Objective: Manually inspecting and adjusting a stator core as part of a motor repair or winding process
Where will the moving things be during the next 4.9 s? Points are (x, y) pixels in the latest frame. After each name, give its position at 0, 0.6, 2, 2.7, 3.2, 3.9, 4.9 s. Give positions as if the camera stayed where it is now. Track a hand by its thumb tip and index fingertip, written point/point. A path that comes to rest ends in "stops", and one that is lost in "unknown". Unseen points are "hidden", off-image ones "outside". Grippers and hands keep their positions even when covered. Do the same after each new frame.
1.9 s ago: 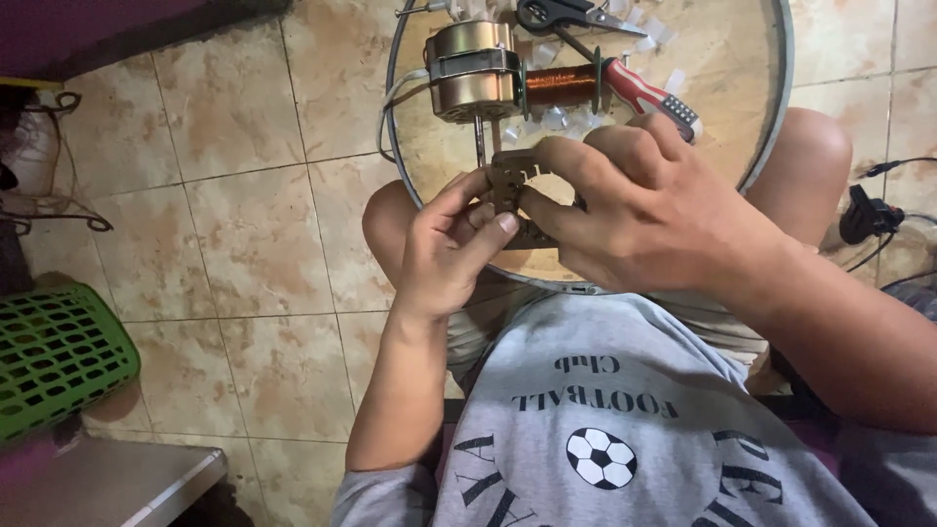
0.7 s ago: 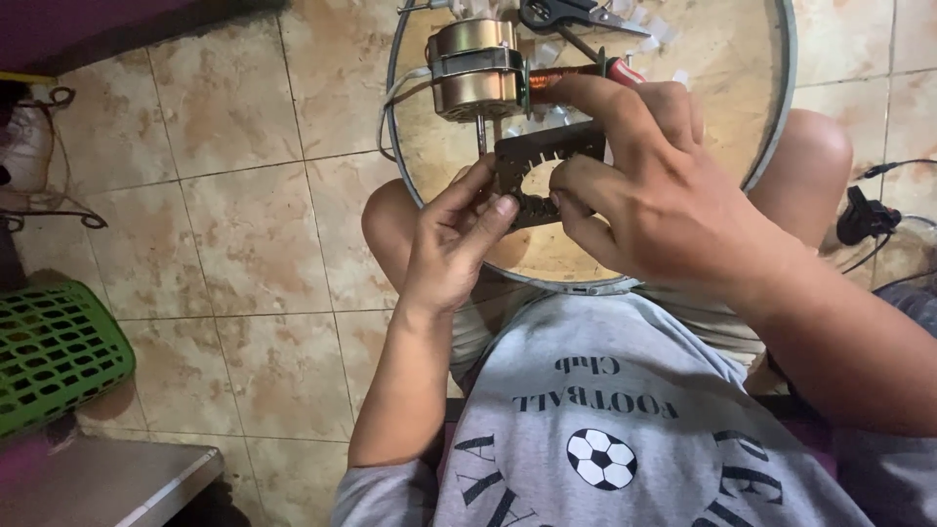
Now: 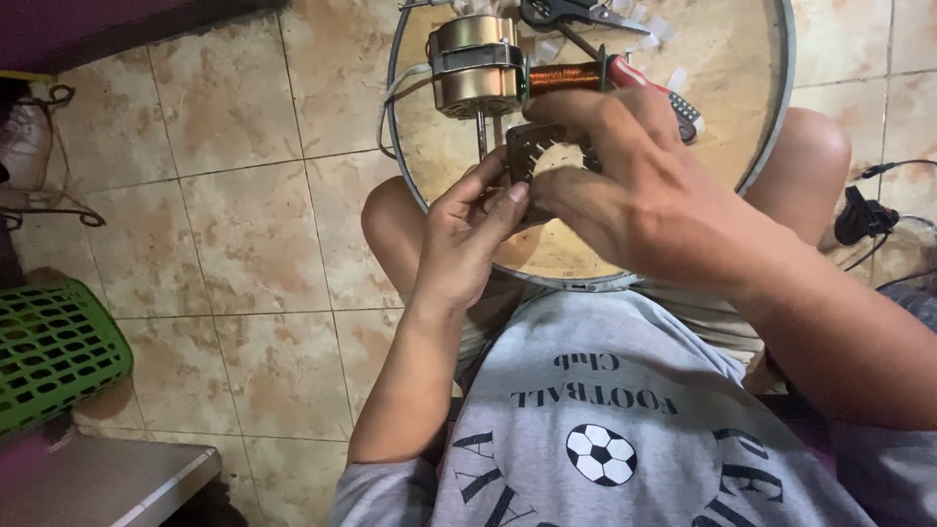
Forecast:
left hand: (520, 194)/(515, 145) (522, 204)/(527, 155) (503, 202)/(509, 154) (513, 199)/(515, 149) (511, 191)/(507, 144) (522, 202)/(528, 150) (511, 203)/(511, 157)
right hand: (550, 188)/(537, 200) (529, 166)/(554, 158) (564, 216)/(537, 193) (564, 192)/(565, 175) (554, 198)/(551, 190) (529, 151)/(537, 145) (561, 176)/(538, 187)

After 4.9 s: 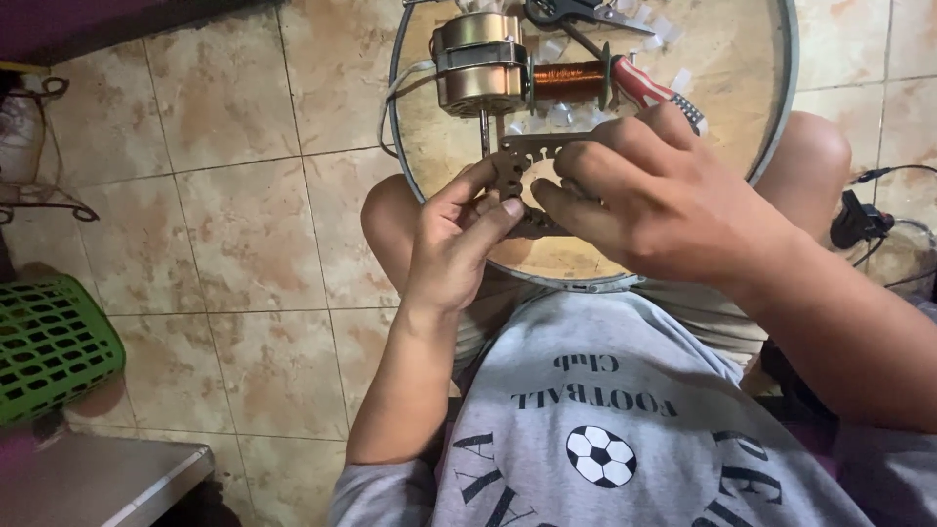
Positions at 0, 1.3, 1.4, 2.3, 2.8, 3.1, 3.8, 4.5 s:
dark square metal stator core: (548, 184) (555, 168) (554, 169) (556, 169) (568, 189) (566, 189) (552, 186) (556, 177)
left hand: (515, 203)/(515, 156) (518, 194)/(510, 145) (515, 193)/(510, 145) (521, 192)/(515, 144) (530, 203)/(540, 157) (540, 209)/(536, 163) (520, 205)/(520, 160) (523, 193)/(530, 156)
right hand: (567, 176)/(543, 186) (569, 162)/(583, 161) (561, 169)/(580, 163) (544, 222)/(553, 199) (543, 164)/(562, 154) (542, 166)/(562, 159) (569, 214)/(546, 197) (554, 215)/(579, 208)

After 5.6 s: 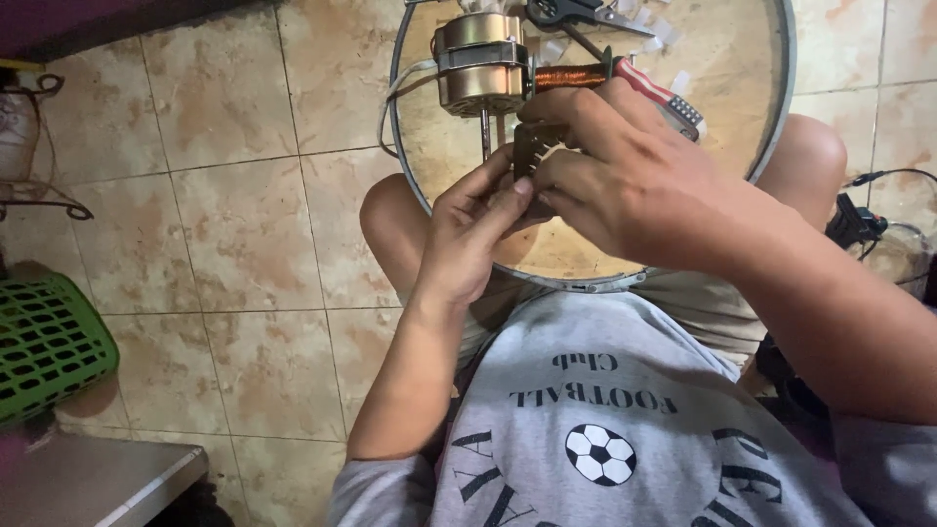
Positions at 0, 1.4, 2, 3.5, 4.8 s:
dark square metal stator core: (556, 171) (559, 198) (551, 193) (554, 182) (565, 192)
left hand: (521, 188)/(521, 142) (540, 215)/(534, 169) (518, 211)/(513, 170) (514, 201)/(510, 162) (509, 200)/(526, 183)
right hand: (540, 188)/(558, 189) (540, 184)/(548, 173) (568, 176)/(533, 180) (569, 190)/(597, 179) (539, 151)/(547, 148)

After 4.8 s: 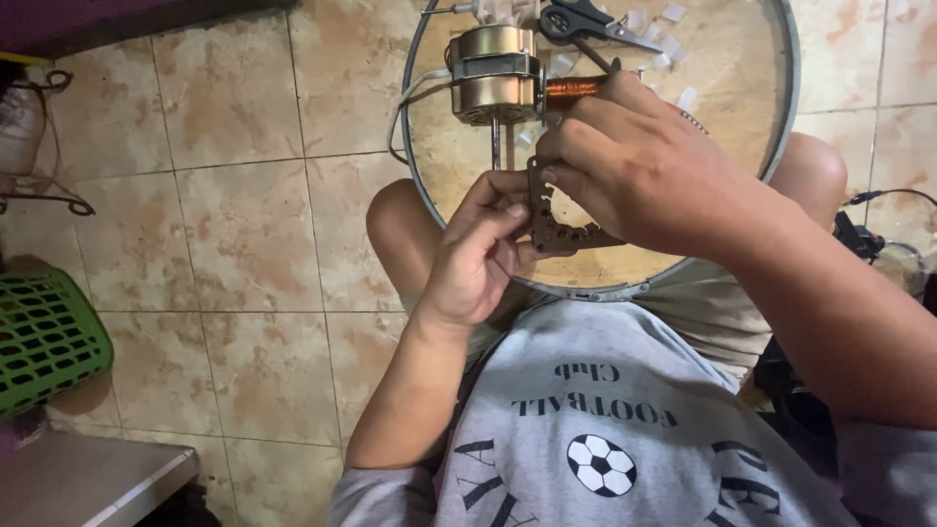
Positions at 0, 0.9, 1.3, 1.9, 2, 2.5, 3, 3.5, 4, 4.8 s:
dark square metal stator core: (574, 202) (565, 201) (558, 202) (558, 196) (557, 198) (557, 192) (557, 192) (559, 187) (558, 181) (565, 197)
left hand: (518, 208)/(535, 191) (540, 220)/(521, 192) (526, 219)/(519, 187) (528, 213)/(516, 181) (526, 217)/(517, 182) (514, 206)/(512, 181) (510, 201)/(518, 171) (517, 200)/(521, 168) (518, 195)/(515, 164) (530, 205)/(531, 171)
right hand: (550, 161)/(558, 158) (569, 174)/(549, 176) (573, 203)/(553, 214) (570, 206)/(563, 204) (566, 241)/(548, 200) (555, 250)/(553, 201) (537, 244)/(538, 173) (549, 256)/(548, 195) (573, 195)/(570, 165) (540, 164)/(553, 151)

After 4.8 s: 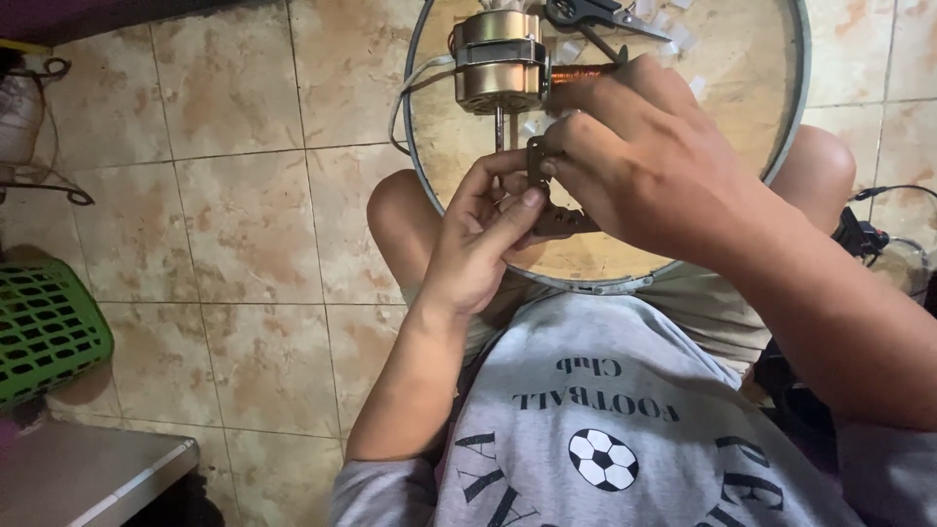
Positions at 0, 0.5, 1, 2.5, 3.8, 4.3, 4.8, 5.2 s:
dark square metal stator core: (571, 187) (576, 192) (565, 190) (565, 172) (570, 188) (580, 186) (588, 200) (584, 209)
left hand: (535, 196)/(536, 162) (532, 206)/(536, 180) (531, 210)/(521, 176) (532, 198)/(518, 170) (531, 203)/(529, 176) (524, 186)/(546, 155) (531, 212)/(546, 178) (529, 221)/(545, 192)
right hand: (546, 153)/(560, 140) (549, 155)/(567, 149) (577, 170)/(553, 183) (579, 169)/(595, 179) (558, 158)/(568, 156) (569, 160)/(585, 153) (575, 174)/(593, 164) (569, 190)/(588, 179)

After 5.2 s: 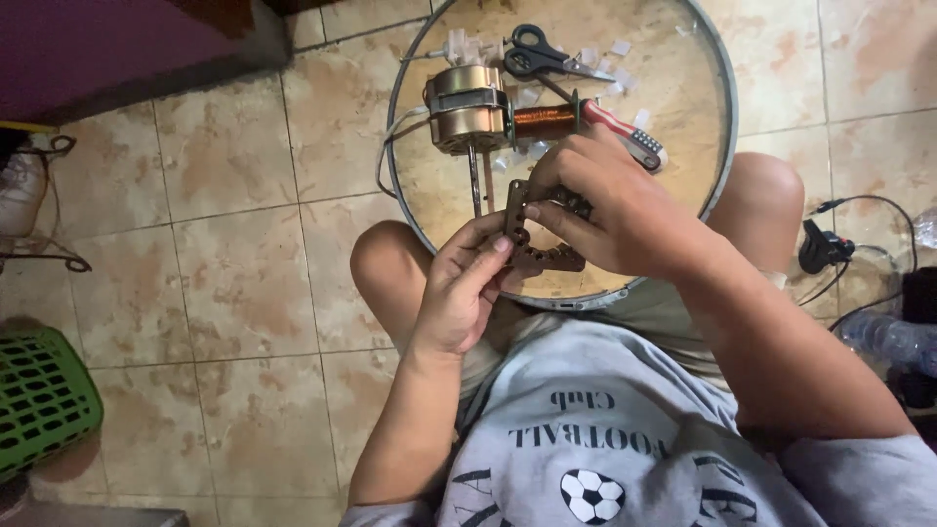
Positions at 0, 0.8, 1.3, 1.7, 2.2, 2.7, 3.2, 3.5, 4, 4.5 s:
dark square metal stator core: (548, 227) (525, 166) (514, 156) (518, 153) (531, 139) (532, 155) (536, 187) (529, 191) (521, 180) (537, 179)
left hand: (502, 244)/(515, 219) (470, 193)/(484, 162) (473, 175)/(483, 131) (479, 181)/(491, 145) (497, 162)/(497, 126) (505, 170)/(514, 133) (501, 208)/(517, 161) (496, 209)/(515, 162) (498, 203)/(510, 157) (517, 215)/(518, 161)
right hand: (530, 210)/(545, 199) (510, 145)/(517, 120) (519, 128)/(526, 119) (525, 119)/(531, 112) (515, 124)/(524, 103) (525, 135)/(528, 115) (526, 158)/(536, 144) (514, 161)/(518, 157) (503, 152)/(508, 143) (515, 154)/(517, 143)

